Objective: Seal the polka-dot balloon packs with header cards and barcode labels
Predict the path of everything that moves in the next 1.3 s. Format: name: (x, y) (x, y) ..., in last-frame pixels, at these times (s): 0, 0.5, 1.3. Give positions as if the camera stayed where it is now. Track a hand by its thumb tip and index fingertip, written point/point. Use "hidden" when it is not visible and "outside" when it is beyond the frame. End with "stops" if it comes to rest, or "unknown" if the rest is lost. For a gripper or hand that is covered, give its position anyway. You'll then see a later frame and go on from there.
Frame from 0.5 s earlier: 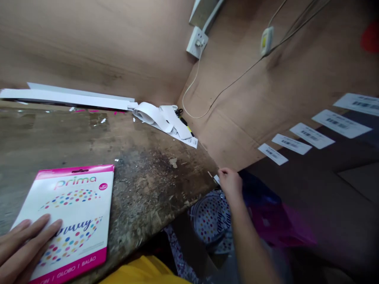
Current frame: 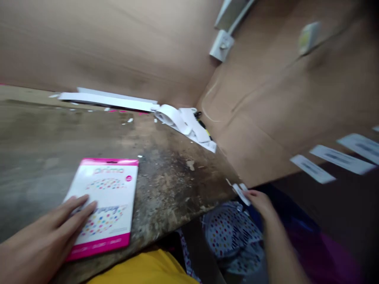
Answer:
white barcode label: (241, 194) (163, 180) (103, 197)
right hand: (243, 190)/(245, 196) (169, 177)/(171, 176) (105, 191)/(109, 196)

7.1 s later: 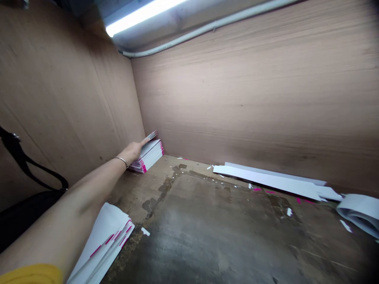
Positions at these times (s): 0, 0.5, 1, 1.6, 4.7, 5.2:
bundle of polka-dot balloon packs: (147, 140) (160, 118) hidden hidden outside hidden
left hand: (147, 151)/(145, 147) (149, 134)/(153, 126) outside unknown

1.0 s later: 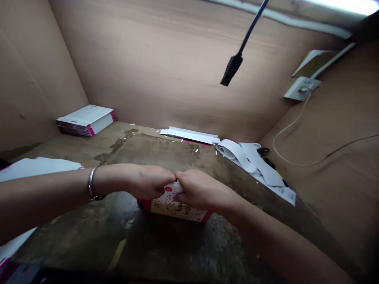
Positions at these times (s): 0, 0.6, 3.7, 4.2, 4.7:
bundle of polka-dot balloon packs: (176, 205) (187, 207) (176, 188) (173, 212) (173, 212)
white paper band strip: hidden hidden (198, 135) (209, 188) (200, 203)
left hand: (161, 191)/(169, 193) (174, 219)/(181, 210) (185, 136)/(184, 136) (174, 169)/(172, 175) (174, 191)/(172, 193)
right hand: (178, 198)/(178, 187) (184, 219)/(179, 208) (183, 186)/(180, 176) (214, 191)/(203, 177) (189, 196)/(188, 195)

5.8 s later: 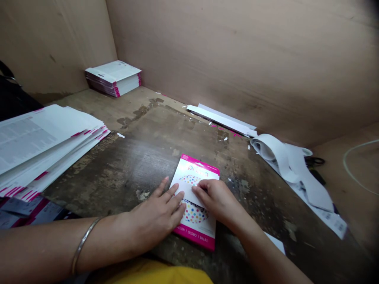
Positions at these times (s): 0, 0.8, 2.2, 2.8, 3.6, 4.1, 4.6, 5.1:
bundle of polka-dot balloon packs: (193, 200) (193, 200) (191, 201) (196, 199) (212, 198) (203, 202) stops
white paper band strip: (219, 207) (234, 214) (224, 206) (218, 193) (212, 196) (195, 191) (200, 195) (201, 198)
left hand: (177, 217)/(185, 207) (184, 177)/(176, 169) (194, 186)/(184, 172) (197, 190)/(185, 170) (180, 175)/(186, 178) (184, 184)/(185, 191) (185, 184)/(187, 186) (184, 193)/(185, 195)
right hand: (195, 187)/(200, 198) (195, 214)/(189, 198) (238, 203)/(238, 194) (202, 218)/(219, 195) (236, 208)/(224, 195) (222, 205)/(213, 195) (217, 204)/(212, 198) (221, 216)/(218, 222)

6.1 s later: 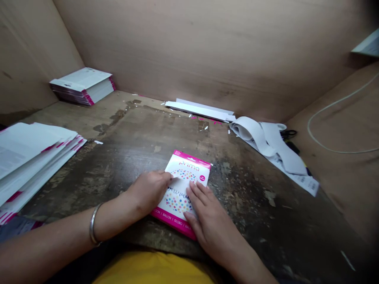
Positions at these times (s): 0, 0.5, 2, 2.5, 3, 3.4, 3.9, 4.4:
white barcode label: hidden hidden hidden hidden (233, 208) (185, 186) (182, 186) (181, 186)
left hand: (170, 181)/(171, 181) (171, 186)/(172, 187) (165, 199)/(176, 192) (166, 199)/(175, 189) (170, 201)/(176, 189) (168, 202)/(176, 191) stops
right hand: (185, 214)/(184, 189) (175, 212)/(175, 186) unknown

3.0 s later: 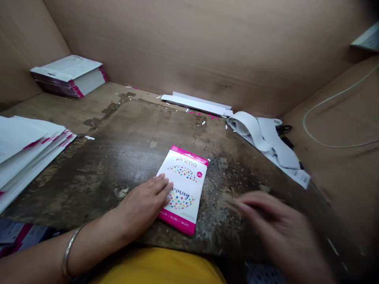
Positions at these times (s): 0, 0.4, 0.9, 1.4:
white barcode label: (231, 204) (182, 182) (179, 182) (178, 183)
right hand: (223, 201)/(221, 204) (184, 176)/(185, 181) (180, 178)/(181, 183) (181, 180)/(184, 177)

